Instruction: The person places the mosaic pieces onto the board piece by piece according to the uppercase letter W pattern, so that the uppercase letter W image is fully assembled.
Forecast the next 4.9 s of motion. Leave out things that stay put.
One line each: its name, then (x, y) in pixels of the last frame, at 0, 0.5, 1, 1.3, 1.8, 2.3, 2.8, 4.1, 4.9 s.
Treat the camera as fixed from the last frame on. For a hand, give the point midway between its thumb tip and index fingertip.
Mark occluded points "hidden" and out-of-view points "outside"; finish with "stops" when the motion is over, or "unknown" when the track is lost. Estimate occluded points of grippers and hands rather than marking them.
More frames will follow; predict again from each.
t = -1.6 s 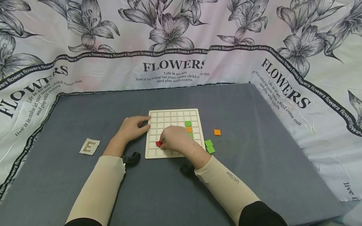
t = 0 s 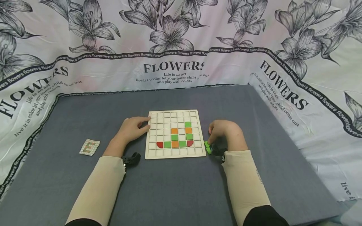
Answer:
green square tile: (207, 144) (207, 143) (206, 135) (199, 120) (162, 134) (159, 138) stops
orange square tile: (216, 133) (217, 134) (217, 135) (217, 135) (217, 135) (217, 135) (217, 135) (163, 127) (160, 132)
right hand: (213, 138) (213, 141) (213, 134) (205, 123) (169, 134) (165, 138) (205, 125) (169, 128) (168, 126)

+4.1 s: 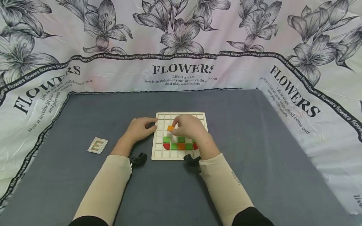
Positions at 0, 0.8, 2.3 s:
green square tile: (217, 154) (217, 154) (195, 132)
right hand: (176, 129) (175, 128) (198, 135)

